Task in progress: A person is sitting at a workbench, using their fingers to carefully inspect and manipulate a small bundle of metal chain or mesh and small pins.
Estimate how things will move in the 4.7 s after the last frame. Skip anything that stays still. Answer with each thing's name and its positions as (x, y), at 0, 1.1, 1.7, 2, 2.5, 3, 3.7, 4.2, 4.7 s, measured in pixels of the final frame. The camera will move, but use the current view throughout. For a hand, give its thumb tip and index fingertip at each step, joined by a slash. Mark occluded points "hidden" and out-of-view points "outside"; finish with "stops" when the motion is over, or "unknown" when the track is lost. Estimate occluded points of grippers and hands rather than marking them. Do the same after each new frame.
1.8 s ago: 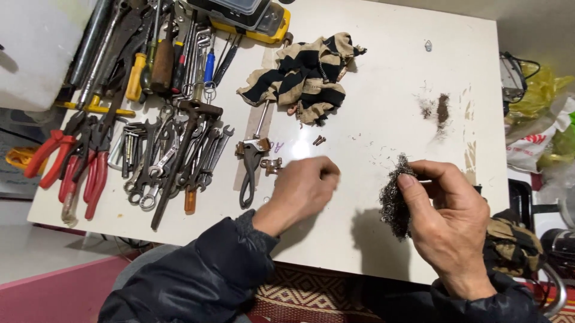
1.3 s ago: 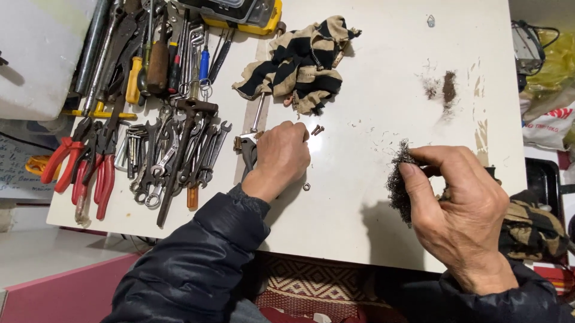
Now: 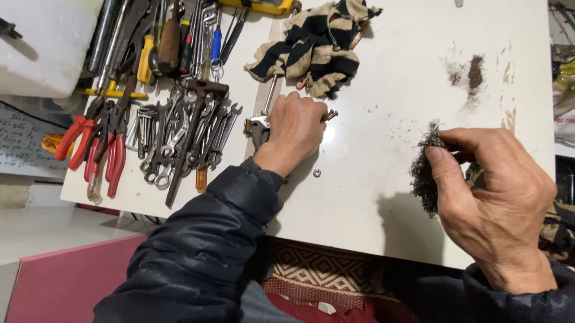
steel wool scourer: (426, 172) (425, 176) (425, 173) (424, 178) (418, 176) (414, 180) (371, 197) (370, 194) (380, 191)
small flat brown piece with a hole: hidden hidden hidden hidden hidden (315, 162) (344, 168) (359, 166) hidden
small rusty screw: (328, 114) (311, 109) stops
left hand: (311, 118)/(314, 126) (285, 159)/(281, 162) (260, 172)/(270, 176) (262, 177)/(264, 180) (280, 178)/(276, 183) (308, 165)/(317, 160) (341, 172)/(343, 166) (357, 169)/(362, 166) (362, 169)/(370, 168)
right hand: (435, 145)/(445, 136) (436, 151)/(439, 137) (434, 144)/(439, 131) (433, 150)/(439, 139) (426, 150)/(430, 137) (423, 153)/(422, 141) (369, 182)/(366, 157) (372, 173)/(372, 165) (378, 171)/(376, 163)

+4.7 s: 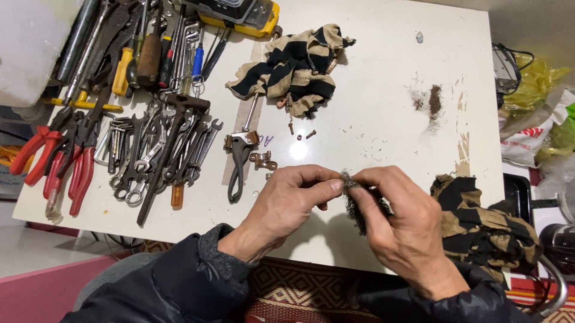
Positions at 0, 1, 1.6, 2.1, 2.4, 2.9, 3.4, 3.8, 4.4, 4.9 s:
steel wool scourer: (358, 206) (377, 196) (378, 201) (371, 200) (377, 195) (379, 193) (376, 190) (372, 187) stops
left hand: (341, 185)/(348, 185) (368, 160)/(369, 161) (368, 166)/(371, 172) (362, 165)/(365, 168) (362, 158)/(365, 162) (357, 160)/(363, 162) (356, 161)/(355, 153) (353, 166)/(359, 156) (356, 165)/(362, 155) (359, 165)/(360, 166)
right hand: (356, 188)/(354, 180) (380, 161)/(378, 160) (380, 172)/(376, 168) (373, 171)/(371, 167) (381, 164)/(382, 154) (387, 161)/(389, 153) (385, 165)/(385, 152) (377, 170)/(377, 156) (378, 169)/(378, 160) (376, 171)/(373, 163)

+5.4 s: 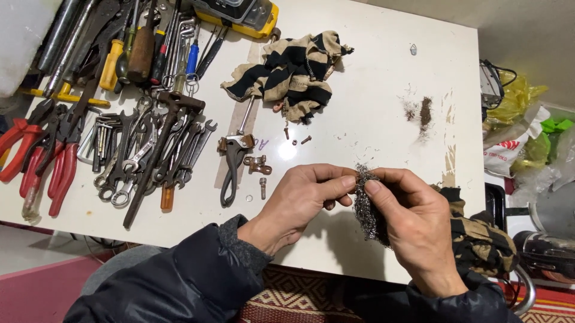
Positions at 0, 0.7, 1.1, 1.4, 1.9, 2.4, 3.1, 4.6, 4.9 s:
steel wool scourer: (366, 206) (367, 189) (368, 207) (368, 209) (373, 222) (377, 205) (363, 201) (362, 209) (363, 203)
left hand: (355, 180)/(360, 179) (354, 183)/(360, 184) (355, 179)/(362, 182) (359, 182)/(360, 188) (363, 190)/(364, 189) (357, 185)/(359, 184) (356, 189)/(359, 192) (351, 183)/(352, 185) (353, 184)/(355, 184)
right hand: (369, 184)/(369, 176) (364, 204)/(368, 170) (369, 192)/(369, 185) (370, 192)/(369, 183) (370, 191)/(368, 190) (383, 185)/(382, 180) (370, 191)/(369, 192) (366, 185)/(364, 184) (368, 190)/(366, 182)

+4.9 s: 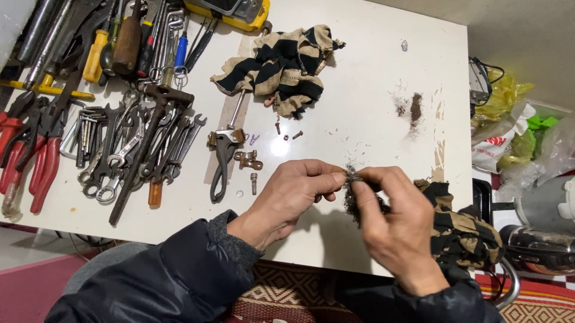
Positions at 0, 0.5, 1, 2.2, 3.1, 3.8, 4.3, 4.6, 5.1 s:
steel wool scourer: (354, 197) (347, 194) (353, 199) (364, 210) (359, 200) (351, 192) (355, 194) (355, 198) (362, 191)
right hand: (360, 184)/(357, 176) (352, 185)/(354, 183) (361, 182)/(362, 179) (362, 178)/(362, 174) (363, 180)/(361, 175) (354, 178)/(353, 176) (362, 176)/(363, 173) (354, 186)/(355, 185) (369, 175)/(370, 167)

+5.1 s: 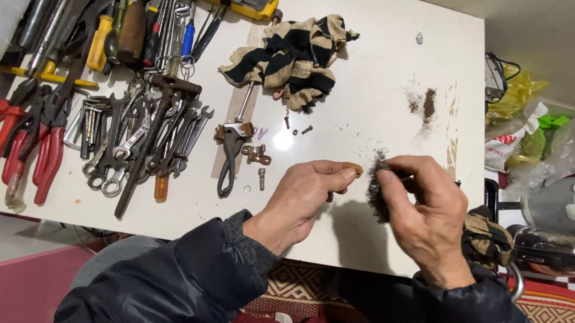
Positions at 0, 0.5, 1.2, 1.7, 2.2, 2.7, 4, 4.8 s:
steel wool scourer: (377, 190) (369, 199) (365, 201) (362, 202) (366, 206) (358, 184) (371, 192) (357, 202)
left hand: (354, 176)/(358, 168) (355, 181)/(361, 173) (354, 176)/(359, 176) (356, 173)/(361, 175) (354, 176)/(358, 177) (347, 171)/(351, 179) (352, 169)/(357, 169) (354, 167)/(358, 171)
right hand: (386, 174)/(387, 165) (371, 184)/(374, 173) (370, 184)/(367, 174) (367, 179)/(366, 174) (365, 176)/(366, 178) (362, 179)/(364, 170) (379, 175)/(379, 165) (360, 187)/(366, 157)

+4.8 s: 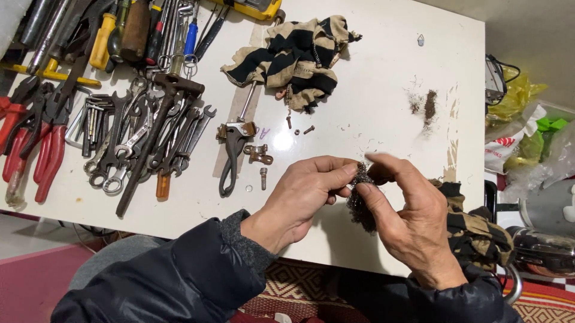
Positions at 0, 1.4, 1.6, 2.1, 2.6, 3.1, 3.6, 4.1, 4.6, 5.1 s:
steel wool scourer: (360, 201) (369, 210) (370, 212) (369, 225) (375, 233) (367, 229) (361, 224) (357, 205) (377, 202) (368, 222)
small flat brown piece with a hole: (357, 167) (360, 176) hidden hidden hidden hidden hidden hidden (356, 173) (365, 180)
left hand: (356, 166)/(360, 170) (355, 173)/(357, 184) (358, 176)/(360, 183) (356, 182)/(357, 189) (355, 189)/(354, 191) (355, 185)/(353, 187) (353, 184)/(354, 192) (346, 182)/(347, 190) (350, 170)/(356, 177) (358, 177)/(359, 179)
right hand: (363, 186)/(369, 157) (371, 181)/(367, 175) (375, 185)/(373, 177) (365, 192)/(364, 189) (368, 195)/(367, 187) (363, 192)/(363, 187) (363, 192)/(362, 188) (359, 190)/(354, 186) (383, 180)/(383, 173) (370, 187)/(371, 177)

